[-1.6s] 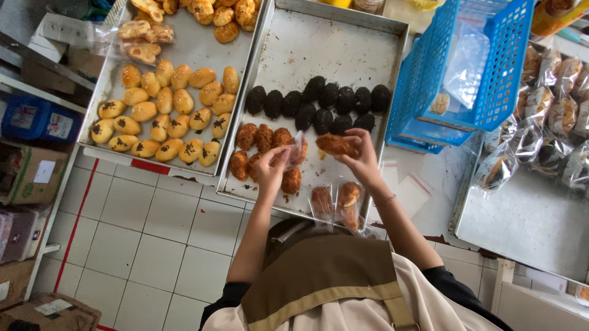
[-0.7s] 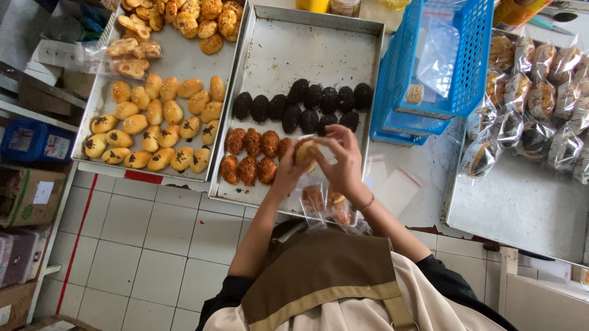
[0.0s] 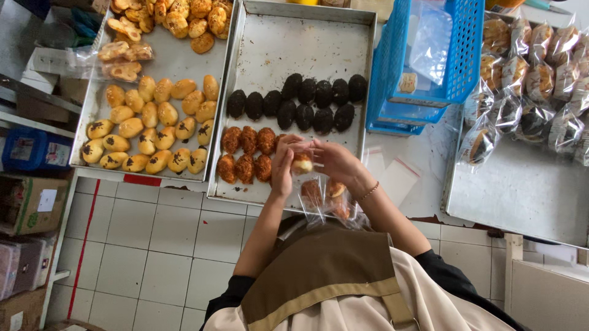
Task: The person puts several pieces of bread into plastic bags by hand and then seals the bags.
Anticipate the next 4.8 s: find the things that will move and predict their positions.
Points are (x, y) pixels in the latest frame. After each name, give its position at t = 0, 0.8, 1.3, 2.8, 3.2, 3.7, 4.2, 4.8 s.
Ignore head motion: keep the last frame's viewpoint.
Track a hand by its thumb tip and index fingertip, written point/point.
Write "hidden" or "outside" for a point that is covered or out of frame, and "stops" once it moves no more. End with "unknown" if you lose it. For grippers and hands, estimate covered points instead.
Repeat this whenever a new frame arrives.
reddish-brown topped bun: (302, 163) (321, 172) (316, 177) stops
clear plastic bag: (302, 161) (320, 174) (316, 179) stops
clear plastic bag: (398, 182) (398, 182) (400, 179) (296, 153) (292, 153) (285, 163) (281, 168) (259, 166)
left hand: (289, 152)/(303, 150) (316, 165)/(318, 162) (310, 196)/(314, 189) (283, 153)/(282, 149) (285, 155)/(281, 149) (282, 145)/(283, 143) (269, 163)/(275, 155) (244, 168)/(245, 164)
right hand: (317, 141)/(307, 150) (332, 163)/(335, 161) (387, 185)/(395, 167) (303, 149)/(299, 134) (307, 146)/(301, 138) (287, 159)/(286, 154) (282, 177)/(275, 183) (303, 153)/(285, 132)

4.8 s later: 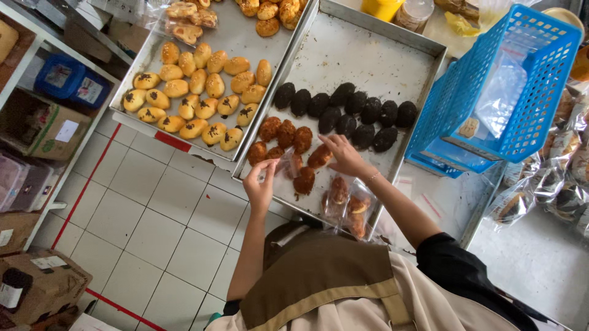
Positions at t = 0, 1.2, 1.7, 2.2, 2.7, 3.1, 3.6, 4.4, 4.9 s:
reddish-brown topped bun: (319, 156) (341, 162) (323, 168) (332, 171) (349, 164) (355, 166) stops
clear plastic bag: (289, 165) (329, 163) (324, 169) (334, 169) (350, 163) (355, 165) stops
clear plastic bag: hidden hidden hidden hidden hidden (364, 192) (361, 184) (329, 180) (313, 183)
left hand: (274, 163)/(275, 159) (323, 161)/(320, 151) (313, 159)/(323, 149) (319, 164)/(331, 148) (323, 162)/(330, 143) (327, 180)/(327, 173) (339, 178)/(347, 173) (334, 182)/(332, 178) (313, 176)/(318, 172)
right hand: (332, 161)/(320, 136) (334, 172)/(343, 143) (331, 163)/(334, 152) (344, 161)/(342, 159) (363, 156)/(361, 152) (364, 203)/(373, 190) (348, 221)/(341, 213) (335, 189)/(334, 174) (314, 184)/(313, 183)

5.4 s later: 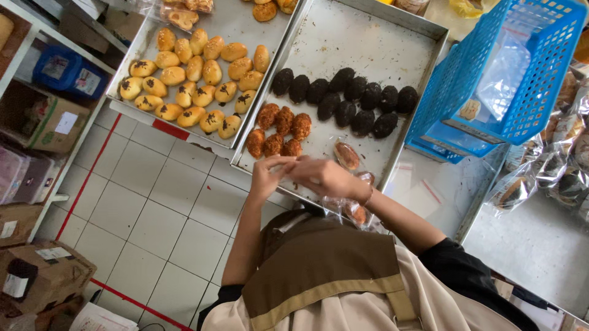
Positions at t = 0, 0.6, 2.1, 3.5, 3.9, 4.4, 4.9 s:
reddish-brown topped bun: hidden (299, 179) (315, 140) (305, 183) stops
clear plastic bag: (294, 167) (275, 145) (314, 143) (306, 183) stops
clear plastic bag: (421, 200) (421, 200) (421, 200) (421, 200) (423, 205) (387, 158) (352, 152)
left hand: (291, 163)/(296, 159) (268, 152)/(270, 147) (308, 122)/(322, 120) (311, 172)/(310, 173) (322, 166)/(323, 168) (359, 149)/(366, 155) (330, 151)/(330, 151)
right hand: (297, 179)/(293, 177) (298, 167)/(302, 163) (326, 125)/(329, 123) (391, 190)/(403, 178) (396, 204)/(408, 190) (367, 178)/(375, 157) (357, 145)/(365, 140)

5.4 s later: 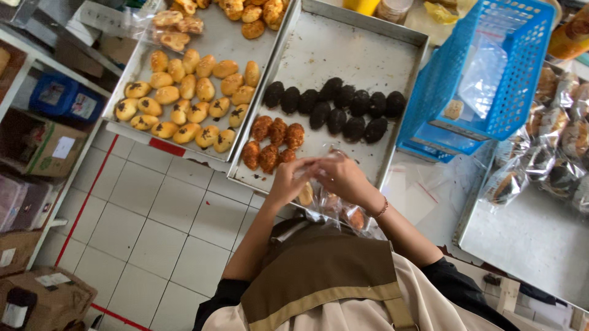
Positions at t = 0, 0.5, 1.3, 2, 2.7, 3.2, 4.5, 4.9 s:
reddish-brown topped bun: (294, 136) (295, 135) (305, 142) (307, 149) (299, 154) (293, 159) (301, 158) (303, 151)
clear plastic bag: (313, 171) (281, 157) (274, 155) (286, 158) (297, 154) (293, 160) (301, 155) (304, 148)
left hand: (314, 168)/(318, 162) (272, 158)/(272, 156) (266, 156)/(267, 152) (285, 157)/(285, 155) (301, 165)/(289, 143) (289, 156)/(295, 147) (289, 150)/(299, 142) (284, 149)/(297, 134)
right hand: (311, 175)/(311, 171) (298, 150)/(292, 142) (312, 139)/(313, 129) (311, 146)/(317, 133) (305, 150)/(310, 137) (300, 152)/(304, 144) (319, 144)/(318, 141) (307, 140)/(308, 137)

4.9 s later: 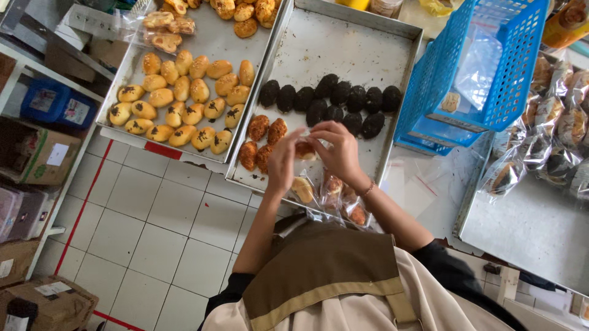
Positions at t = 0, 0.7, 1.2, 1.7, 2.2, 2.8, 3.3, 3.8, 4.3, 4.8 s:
reddish-brown topped bun: (305, 149) (311, 153) (317, 178) stops
clear plastic bag: (306, 146) (310, 154) (318, 178) stops
clear plastic bag: (414, 196) (414, 196) (414, 196) (414, 196) (401, 195) (376, 173) (338, 164) (291, 144) (272, 133) (271, 135)
left hand: (287, 148)/(298, 133) (249, 158)/(254, 148) (291, 163)/(295, 158) (325, 165)/(328, 161) (386, 210)/(386, 177) (376, 184)/(372, 182) (339, 175)/(343, 158) (285, 138)/(298, 135) (259, 127)/(262, 125) (261, 133)/(264, 129)
right hand: (309, 138)/(310, 136) (310, 146)/(312, 148) (334, 188)/(334, 178) (387, 202)/(396, 184) (401, 197)/(397, 194) (403, 170)/(404, 162) (344, 163)/(348, 159) (298, 159)/(288, 153) (284, 168)/(292, 160) (281, 168)/(284, 156)

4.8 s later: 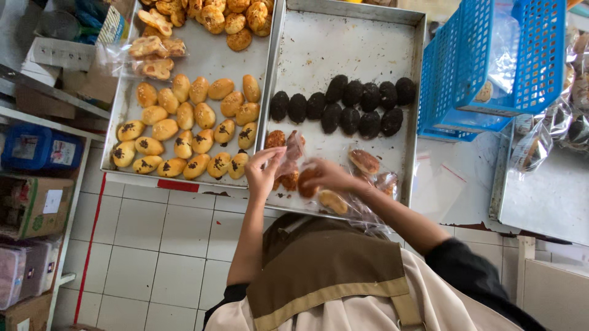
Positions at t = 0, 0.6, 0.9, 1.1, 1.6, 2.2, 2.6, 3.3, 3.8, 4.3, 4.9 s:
reddish-brown topped bun: (309, 181) (350, 158) (346, 159) (336, 158) (322, 171) (348, 180) (333, 176) stops
clear plastic bag: (290, 153) (322, 159) (331, 158) (331, 160) (324, 168) (348, 175) (333, 175) stops
clear plastic bag: (445, 188) (445, 188) (445, 188) (445, 188) (445, 188) (445, 188) (431, 198) (389, 175) (344, 170) (319, 171) (295, 162)
left hand: (282, 153)/(283, 148) (313, 160)/(313, 157) (328, 169)/(321, 153) (338, 177)/(326, 150) (324, 166)/(327, 152) (342, 171)/(350, 162) (337, 158)/(341, 154) (340, 193)/(350, 180) (346, 170)/(347, 170) (319, 153)/(328, 162) (313, 170)/(321, 168)
right hand: (305, 184)/(304, 170) (350, 158)/(356, 145) (343, 161)/(352, 146) (346, 155)/(346, 147) (339, 155)/(343, 154) (360, 169)/(363, 165) (417, 177)/(431, 164) (394, 185)/(395, 172) (374, 167)/(385, 154) (331, 172)/(328, 168) (311, 189)/(312, 184)

